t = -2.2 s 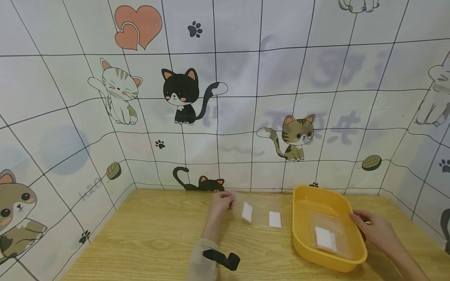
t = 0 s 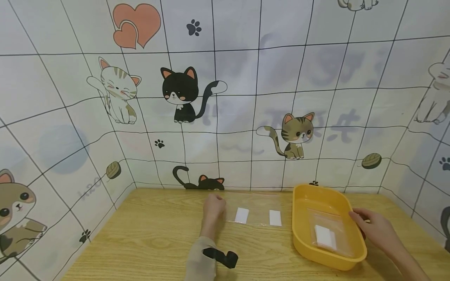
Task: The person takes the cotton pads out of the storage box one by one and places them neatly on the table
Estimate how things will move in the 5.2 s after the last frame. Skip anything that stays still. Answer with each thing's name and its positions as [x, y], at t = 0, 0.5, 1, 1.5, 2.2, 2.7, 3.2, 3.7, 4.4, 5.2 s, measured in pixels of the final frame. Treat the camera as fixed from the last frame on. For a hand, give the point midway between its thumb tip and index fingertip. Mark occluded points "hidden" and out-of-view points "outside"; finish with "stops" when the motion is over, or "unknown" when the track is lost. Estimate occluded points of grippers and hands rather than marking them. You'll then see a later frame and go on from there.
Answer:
left hand: [226, 203] [228, 199] [234, 194] [246, 191] [260, 190] [279, 194] [290, 198] [304, 203] [317, 211] [323, 217]

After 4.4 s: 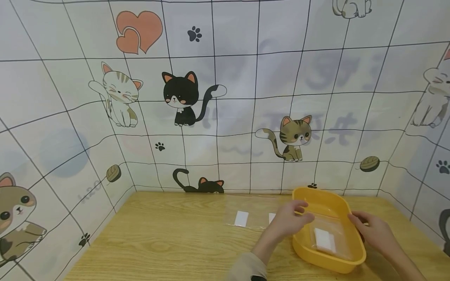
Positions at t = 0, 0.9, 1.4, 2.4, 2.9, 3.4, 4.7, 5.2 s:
cotton pad in clear bag: [325, 237] [325, 237] [325, 237] [327, 237] [332, 237] [335, 238] [325, 221] [321, 222]
left hand: [316, 212] [322, 219] [317, 216] [319, 220] [321, 224] [325, 222] [324, 208] [320, 208]

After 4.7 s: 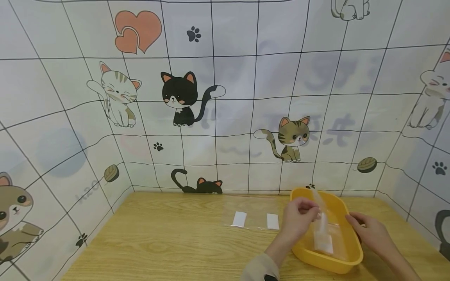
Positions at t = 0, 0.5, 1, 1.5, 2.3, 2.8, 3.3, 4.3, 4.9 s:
cotton pad in clear bag: [323, 221] [319, 222] [310, 221] [297, 217] [271, 205] [258, 199] [243, 197] [222, 201] [212, 205]
left hand: [322, 208] [318, 208] [310, 207] [296, 201] [270, 189] [255, 184] [240, 182] [218, 187] [209, 192]

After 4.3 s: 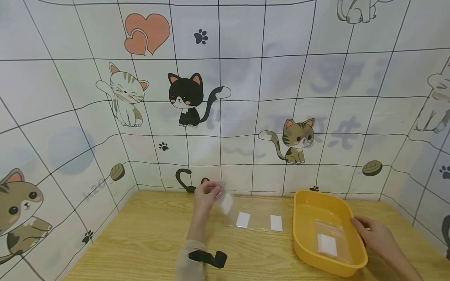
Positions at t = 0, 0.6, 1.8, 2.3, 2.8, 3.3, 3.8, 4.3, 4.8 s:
cotton pad in clear bag: [226, 201] [216, 205] [215, 212] stops
left hand: [222, 187] [213, 192] [205, 201] [203, 204] [202, 206] [201, 201] [206, 193] [215, 185] [227, 184]

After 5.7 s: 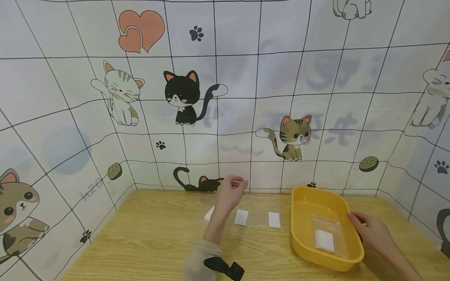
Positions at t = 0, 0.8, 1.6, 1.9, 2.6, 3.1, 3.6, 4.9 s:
left hand: [248, 181] [270, 186] [296, 199] [303, 205] [316, 213] [320, 217] [321, 219] [323, 224]

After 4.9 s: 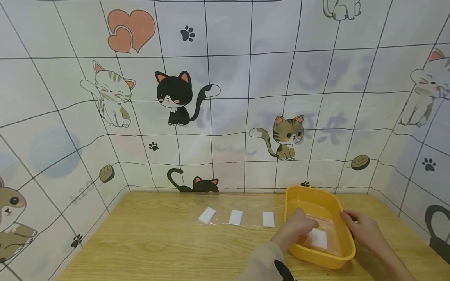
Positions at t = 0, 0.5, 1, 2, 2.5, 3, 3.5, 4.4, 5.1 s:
cotton pad in clear bag: [320, 237] [321, 237] [322, 236] [325, 235] [325, 229] [322, 225] [318, 223] [301, 220] [282, 213]

